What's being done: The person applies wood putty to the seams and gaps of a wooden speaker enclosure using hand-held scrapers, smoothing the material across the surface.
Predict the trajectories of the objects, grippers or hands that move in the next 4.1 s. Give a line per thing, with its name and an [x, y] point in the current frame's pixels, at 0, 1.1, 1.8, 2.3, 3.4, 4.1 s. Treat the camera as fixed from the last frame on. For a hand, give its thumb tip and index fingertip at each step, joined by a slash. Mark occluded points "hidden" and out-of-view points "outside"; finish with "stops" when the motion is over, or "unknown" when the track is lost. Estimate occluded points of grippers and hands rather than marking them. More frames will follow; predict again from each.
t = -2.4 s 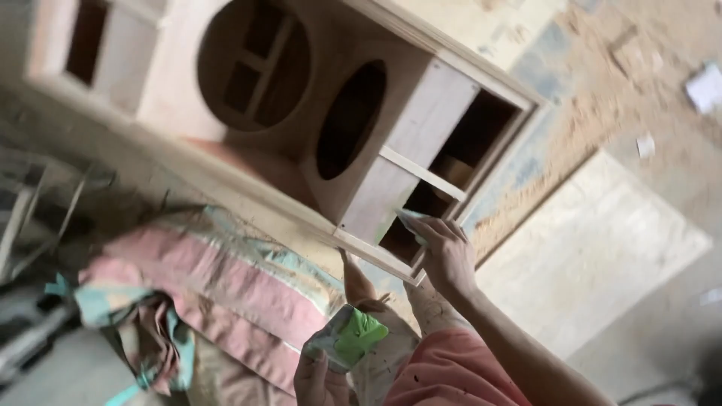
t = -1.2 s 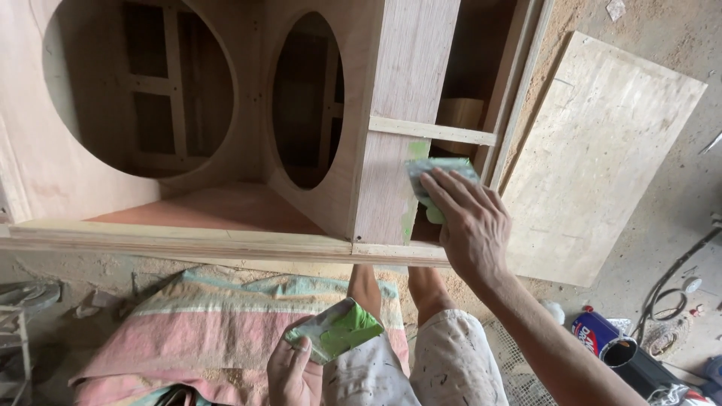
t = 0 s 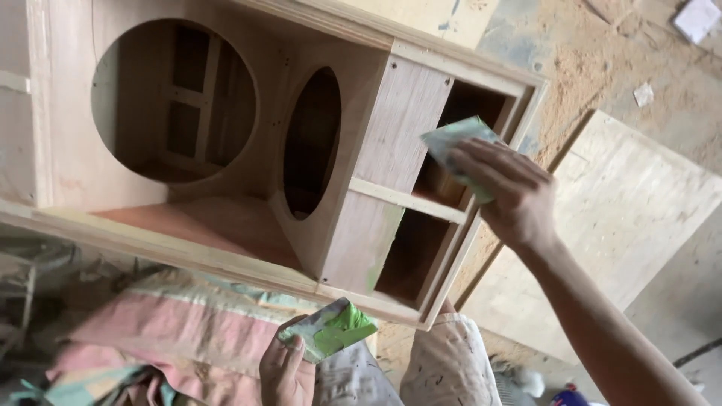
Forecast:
metal scraper with a mound of green putty: [329, 329] [383, 334] [363, 345] [354, 356] [361, 351] [358, 356]
dark metal scraper with green smears: [465, 152] [457, 171] [455, 122] [434, 181] [441, 179] [440, 172]
left hand: [299, 339]/[305, 316] [361, 352]/[368, 349] [341, 367]/[347, 367] [332, 377]/[338, 379] [341, 374]/[344, 375] [337, 380]/[338, 363]
right hand: [464, 164]/[453, 161] [463, 187]/[452, 196] [490, 126]/[447, 121] [434, 185]/[420, 192] [443, 181]/[422, 187] [443, 182]/[428, 194]

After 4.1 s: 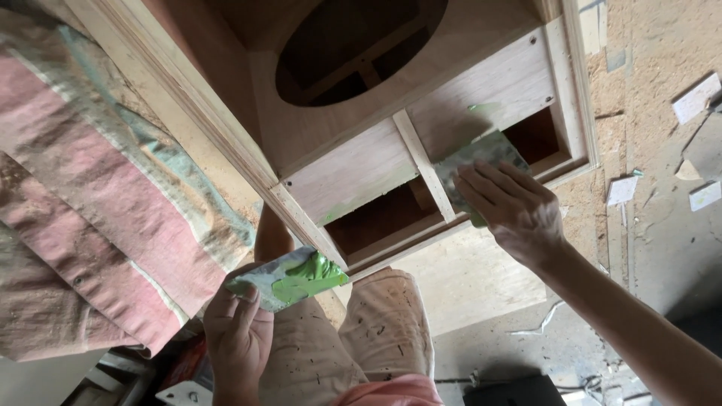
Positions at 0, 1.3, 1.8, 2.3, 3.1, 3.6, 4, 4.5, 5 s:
metal scraper with a mound of green putty: [289, 279] [283, 274] [285, 274] [274, 276] [217, 176] [200, 140] [201, 146] [216, 143] [372, 188]
dark metal scraper with green smears: [481, 171] [516, 140] [471, 173] [494, 180] [537, 112] [569, 102] [574, 89] [504, 116] [574, 207]
left hand: [254, 290]/[262, 274] [246, 288]/[254, 268] [248, 288]/[256, 264] [237, 291]/[244, 285] [171, 174]/[179, 179] [149, 124]/[171, 118] [153, 132]/[173, 125] [165, 129]/[191, 119] [336, 205]/[358, 190]
right hand: [472, 181]/[457, 182] [540, 142]/[511, 131] [462, 184]/[452, 171] [527, 190]/[480, 168] [527, 133]/[524, 101] [572, 117]/[567, 86] [586, 103]/[572, 82] [515, 121]/[489, 103] [567, 222]/[591, 222]

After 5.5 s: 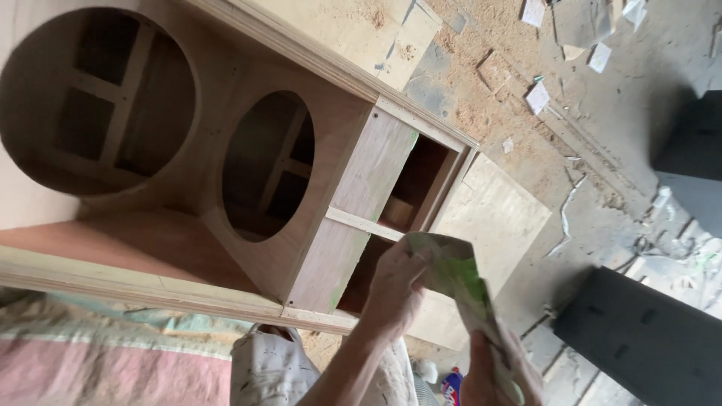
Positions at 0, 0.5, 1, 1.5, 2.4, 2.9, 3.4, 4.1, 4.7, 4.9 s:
metal scraper with a mound of green putty: [442, 264] [331, 275] [347, 244] [334, 194] [206, 204] [186, 228] [151, 251] [142, 283] [125, 295] [104, 302]
dark metal scraper with green smears: [487, 327] [431, 168] [445, 193] [361, 222] [360, 152] [403, 121] [354, 143] [347, 151] [325, 192] [317, 178]
left hand: [432, 252]/[436, 261] [310, 262]/[312, 252] [326, 242]/[328, 222] [316, 225]/[333, 235] [173, 232]/[195, 248] [154, 256]/[174, 260] [106, 292]/[139, 261] [117, 323]/[143, 318] [100, 337]/[125, 326] [81, 345]/[102, 330]
right hand: [484, 334]/[496, 319] [426, 174]/[428, 183] [446, 200]/[440, 205] [364, 244]/[357, 224] [380, 166]/[355, 149] [416, 134]/[397, 118] [379, 126]/[325, 140] [375, 150]/[336, 165] [343, 200]/[315, 210] [346, 166]/[299, 190]

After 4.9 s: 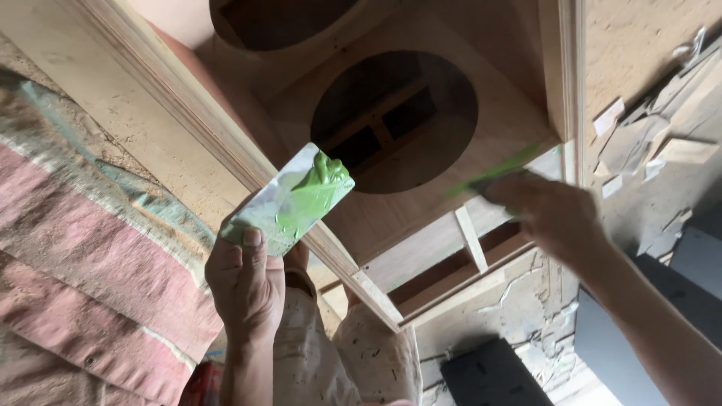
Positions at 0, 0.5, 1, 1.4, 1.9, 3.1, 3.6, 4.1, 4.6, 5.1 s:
metal scraper with a mound of green putty: [291, 201] [282, 199] [274, 216] [292, 215] [281, 221] [291, 242] [346, 310] [310, 351] [311, 377] [321, 395]
dark metal scraper with green smears: [496, 187] [457, 185] [431, 232] [408, 240] [421, 198] [370, 247] [440, 326] [425, 297] [385, 268] [386, 266]
left hand: [253, 235]/[272, 228] [246, 228]/[257, 244] [238, 253]/[253, 258] [245, 254]/[257, 242] [237, 261]/[252, 244] [258, 284]/[263, 248] [317, 347]/[340, 336] [296, 392]/[299, 351] outside/[309, 383] outside
right hand: [528, 193]/[475, 188] [477, 193]/[481, 185] [447, 252]/[421, 237] [406, 257]/[387, 244] [439, 227]/[439, 230] [397, 250]/[389, 250] [435, 337]/[435, 339] [431, 304]/[418, 316] [392, 265]/[391, 291] [401, 271]/[391, 281]

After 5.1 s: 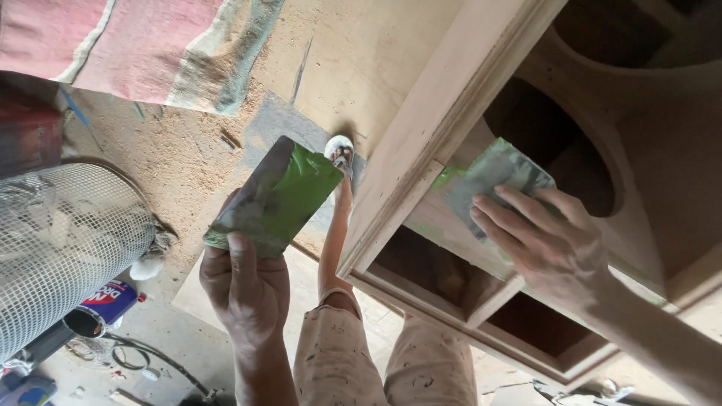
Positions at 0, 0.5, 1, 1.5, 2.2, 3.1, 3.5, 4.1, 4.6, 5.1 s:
metal scraper with a mound of green putty: [276, 197] [277, 201] [280, 182] [252, 175] [256, 193] [504, 337] outside [383, 179] [314, 146] [358, 179]
dark metal scraper with green smears: [498, 189] [496, 253] [462, 253] [474, 206] [468, 210] outside hidden [545, 246] [481, 195] [523, 247]
left hand: [234, 236]/[240, 201] [234, 227]/[246, 200] [228, 204]/[256, 183] [201, 194]/[227, 164] [206, 217]/[226, 184] [440, 314]/[453, 306] outside [374, 146]/[378, 124] [299, 110]/[313, 109] [335, 140]/[351, 141]
right hand: [497, 212]/[475, 209] [509, 272]/[500, 260] [464, 296]/[459, 258] [468, 216]/[477, 203] [481, 239]/[449, 204] outside unknown

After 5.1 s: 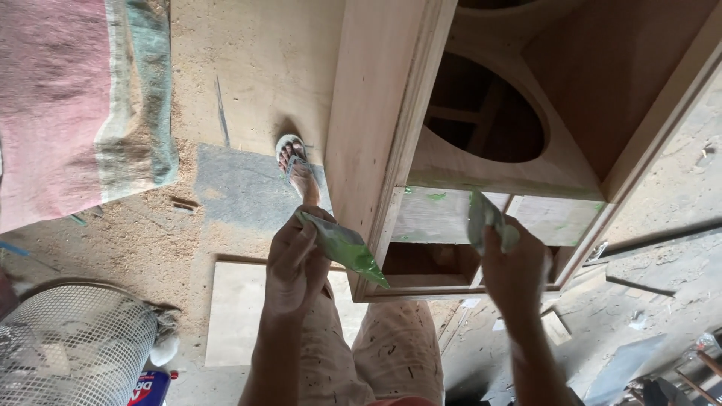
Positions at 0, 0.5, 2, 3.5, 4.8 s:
metal scraper with a mound of green putty: [342, 246] [321, 246] [283, 254] [467, 289] [377, 336]
dark metal scraper with green smears: [489, 223] [426, 210] [450, 209] [612, 368] outside
left hand: [308, 223]/[322, 217] [288, 228]/[299, 219] [247, 240]/[256, 229] [441, 285]/[425, 256] [349, 322]/[379, 303]
right hand: [486, 231]/[490, 222] [433, 226]/[419, 207] [447, 211]/[459, 212] [621, 390]/[604, 372] outside

